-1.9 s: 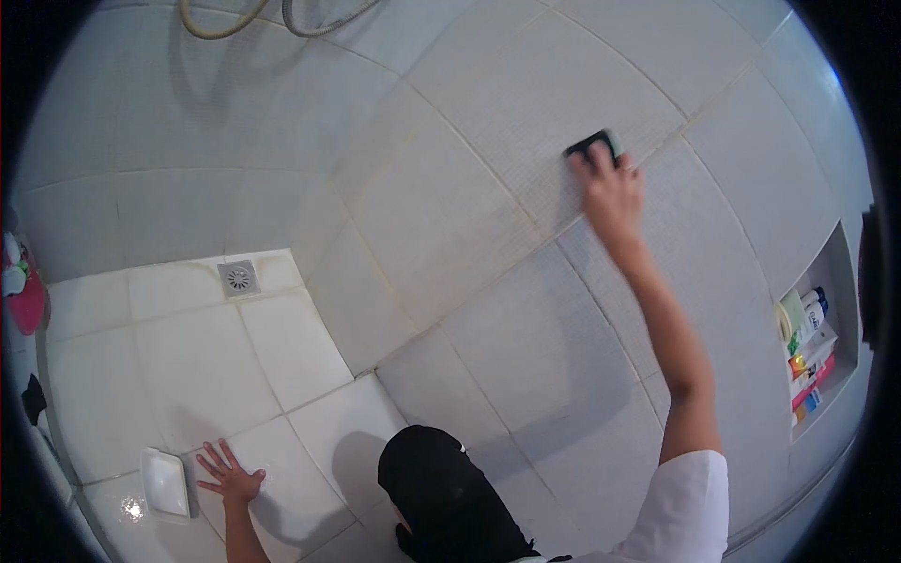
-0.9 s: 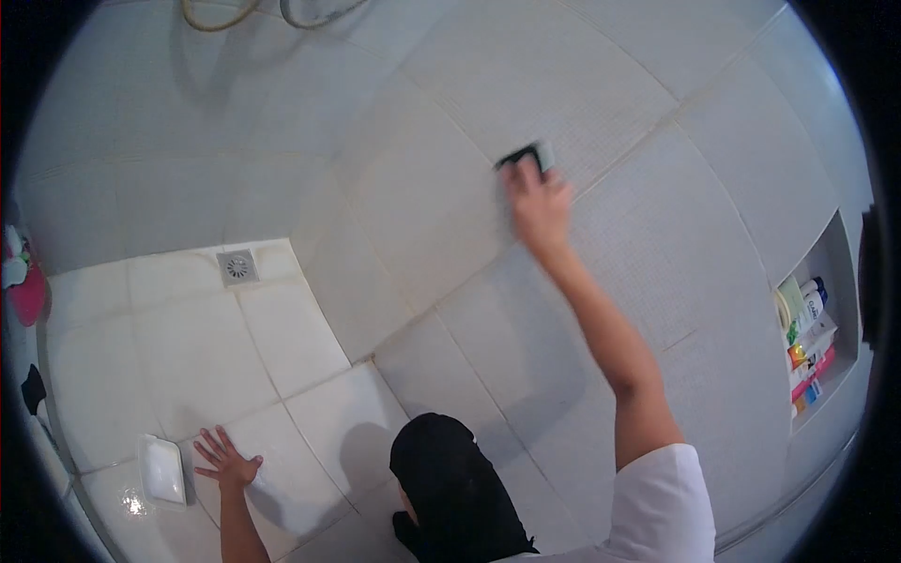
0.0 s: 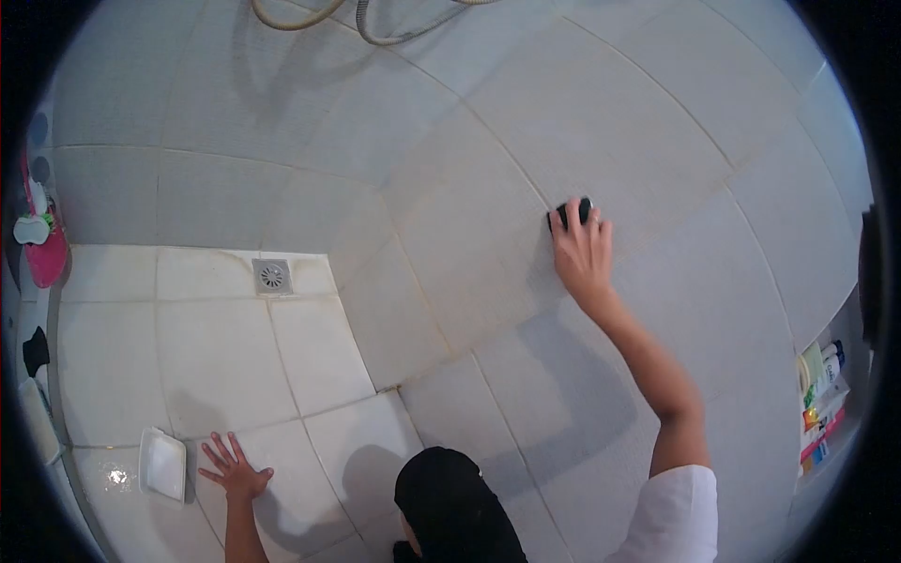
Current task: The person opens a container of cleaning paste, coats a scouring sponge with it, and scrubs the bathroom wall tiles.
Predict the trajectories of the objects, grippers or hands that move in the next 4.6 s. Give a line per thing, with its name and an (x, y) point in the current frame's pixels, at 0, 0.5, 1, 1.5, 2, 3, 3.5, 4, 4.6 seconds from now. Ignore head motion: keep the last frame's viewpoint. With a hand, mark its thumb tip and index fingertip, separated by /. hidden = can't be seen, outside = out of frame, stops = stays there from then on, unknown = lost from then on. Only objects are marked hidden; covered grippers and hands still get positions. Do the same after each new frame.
dark green scouring sponge: (569, 218) (551, 175) (561, 195) (593, 258) (506, 130) (576, 87) (415, 294) (529, 303) (250, 434)
right hand: (559, 222)/(559, 206) (537, 195)/(537, 183) (551, 209)/(549, 196) (582, 268)/(575, 249) (505, 154)/(506, 145) (566, 101)/(568, 88) (427, 296)/(421, 282) (533, 323)/(530, 295) (256, 395)/(243, 429)

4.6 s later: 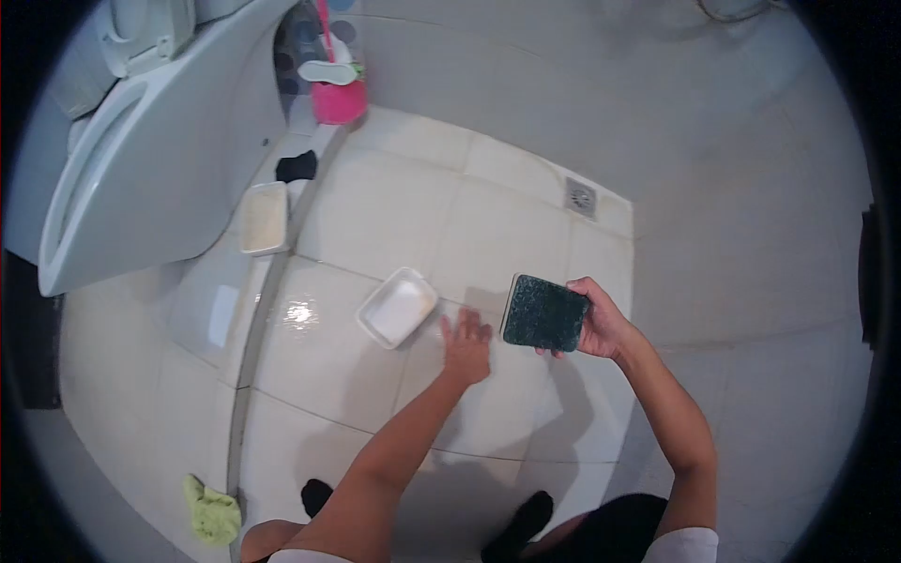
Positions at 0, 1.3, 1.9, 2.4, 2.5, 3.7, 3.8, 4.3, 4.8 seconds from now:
dark green scouring sponge: (543, 312) (519, 329) (572, 313) (652, 269) (669, 267) (573, 306) (579, 311) (565, 307) (552, 338)
white rectangular plastic tub: (397, 307) (518, 308) (527, 315) (540, 319) (544, 322) (549, 323) stops
left hand: (483, 357)/(485, 325) (482, 310)/(484, 295) (521, 321)/(514, 298) (531, 320)/(519, 295) (534, 322)/(521, 297) (534, 330)/(524, 307) (537, 331)/(528, 309) (543, 338)/(539, 311) (516, 323)/(521, 300)
right hand: (575, 279)/(537, 305) (543, 339)/(530, 314) (583, 326)/(590, 311) (664, 286)/(654, 272) (687, 272)/(663, 264) (590, 320)/(585, 293) (596, 320)/(586, 290) (576, 323)/(576, 310) (555, 367)/(553, 363)

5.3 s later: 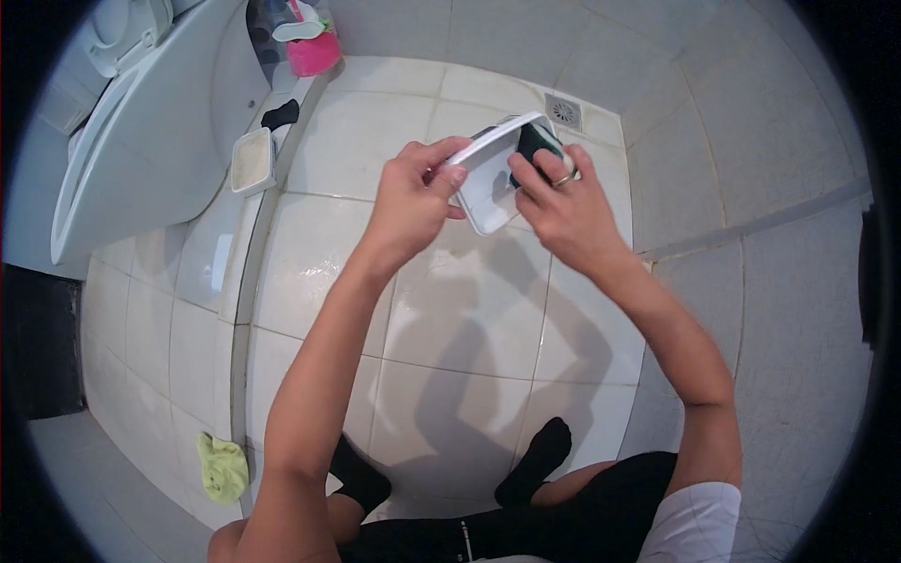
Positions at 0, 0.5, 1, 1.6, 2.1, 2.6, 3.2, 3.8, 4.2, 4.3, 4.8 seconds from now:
dark green scouring sponge: (538, 152) (542, 160) (585, 163) (842, 222) (821, 215) (820, 196) hidden (797, 152) (801, 120) (795, 152) (800, 125)
white rectangular plastic tub: (498, 172) (508, 176) (432, 202) (409, 224) stops
left hand: (468, 167)/(472, 147) (488, 183)/(486, 160) (407, 208)/(400, 200) (480, 272)/(487, 239) (499, 323)/(494, 275) (503, 313)/(498, 263) (499, 311)/(498, 265) (496, 311)/(496, 264) stops
right hand: (530, 209)/(532, 198) (523, 211)/(525, 201) (589, 179)/(590, 153) (848, 222)/(849, 201) (840, 214)/(833, 204) (824, 219)/(814, 198) unknown

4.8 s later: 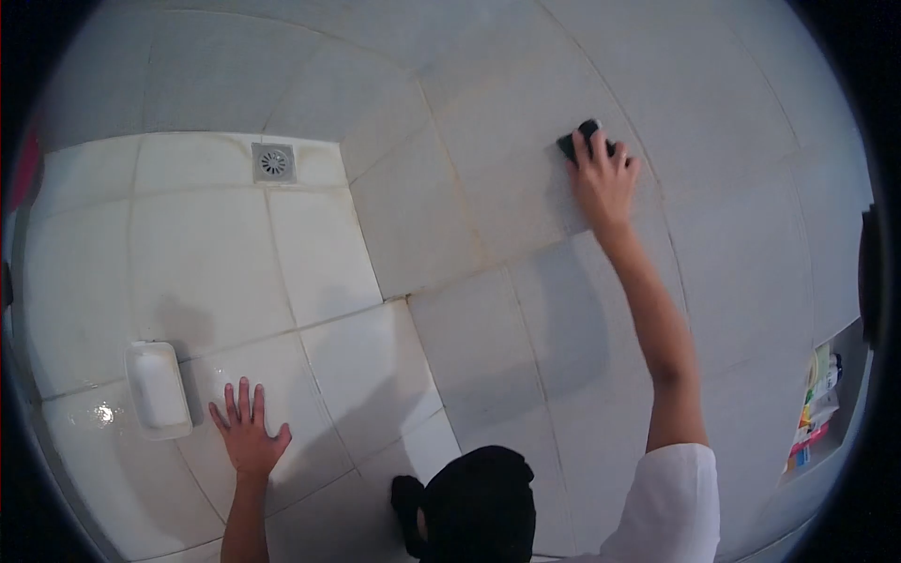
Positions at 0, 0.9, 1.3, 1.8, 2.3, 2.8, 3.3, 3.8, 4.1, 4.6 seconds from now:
dark green scouring sponge: (584, 144) (528, 142) (491, 230) (440, 233) (351, 328) (529, 183) (445, 138) (441, 158) (450, 165) (441, 172)
left hand: (278, 429)/(255, 388) (280, 429)/(255, 389) (280, 427)/(255, 385) (276, 419)/(254, 382) (301, 412)/(265, 379) (295, 398)/(238, 339) (294, 394)/(236, 342) (291, 392)/(237, 344) (294, 394)/(235, 347) (287, 389)/(234, 347)
right hand: (570, 179)/(571, 156) (525, 159)/(526, 152) (491, 243)/(490, 239) (445, 238)/(442, 233) (348, 347)/(344, 320) (520, 212)/(518, 189) (453, 170)/(455, 170) (450, 177)/(452, 178) (449, 167)/(451, 162) (438, 181)/(444, 153)

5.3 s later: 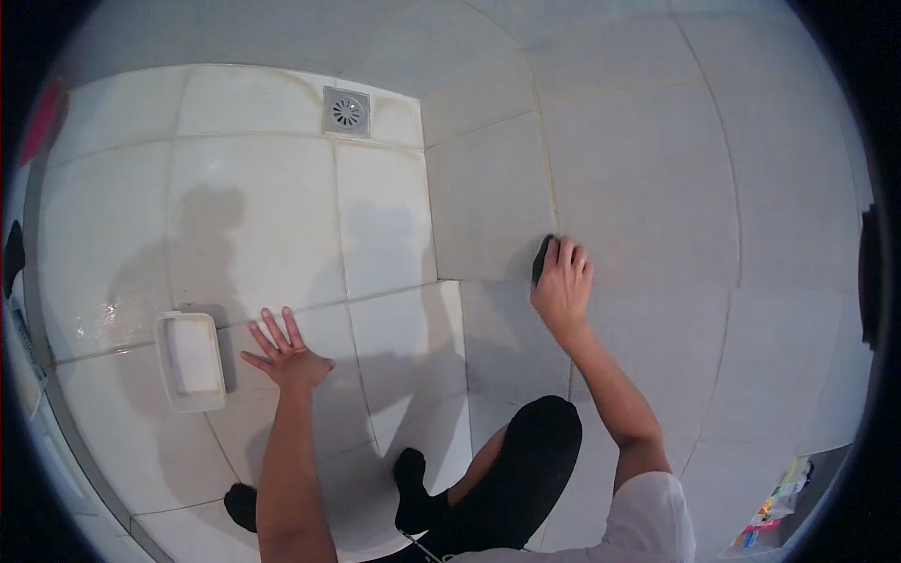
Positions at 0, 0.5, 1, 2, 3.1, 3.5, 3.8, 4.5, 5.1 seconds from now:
dark green scouring sponge: (548, 260) (539, 189) (548, 245) (528, 111) (184, 364) (191, 336) (197, 323) (707, 184) (748, 201)
left hand: (337, 365)/(280, 311) (334, 362)/(279, 310) (335, 363)/(278, 309) (337, 361)/(276, 311) (296, 334)/(277, 314) (319, 353)/(283, 311) (316, 360)/(280, 312) (342, 362)/(276, 308) (339, 364)/(273, 307)
right hand: (545, 263)/(552, 238) (532, 196)/(551, 178) (539, 247)/(559, 225) (516, 122)/(538, 117) (201, 358)/(188, 337) (211, 348)/(207, 324) (194, 337)/(198, 308) (703, 210)/(696, 173) (740, 214)/(746, 202)

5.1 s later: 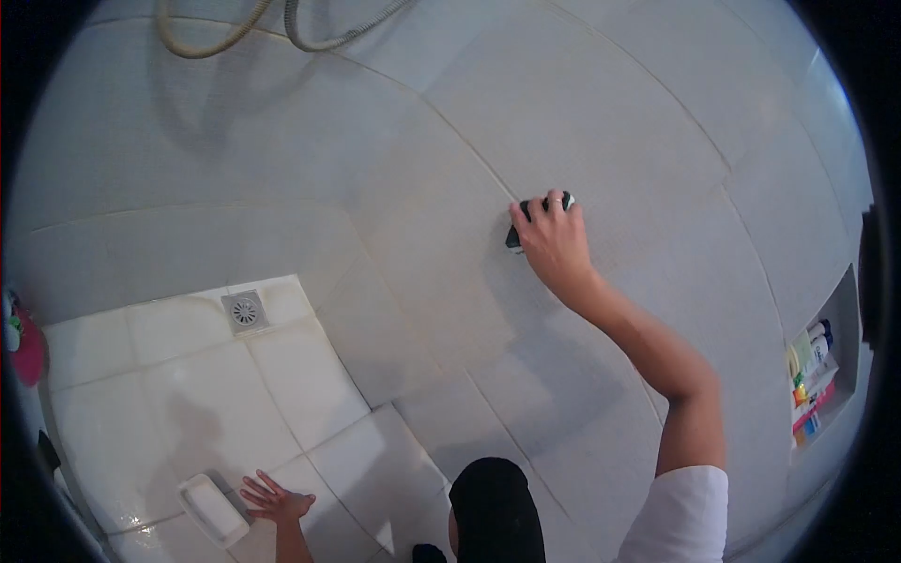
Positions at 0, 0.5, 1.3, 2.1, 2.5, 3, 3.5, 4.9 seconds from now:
dark green scouring sponge: (539, 221) (545, 236) (674, 208) hidden hidden hidden hidden hidden
right hand: (537, 239)/(538, 223) (541, 245)/(541, 239) (675, 221)/(663, 192) unknown

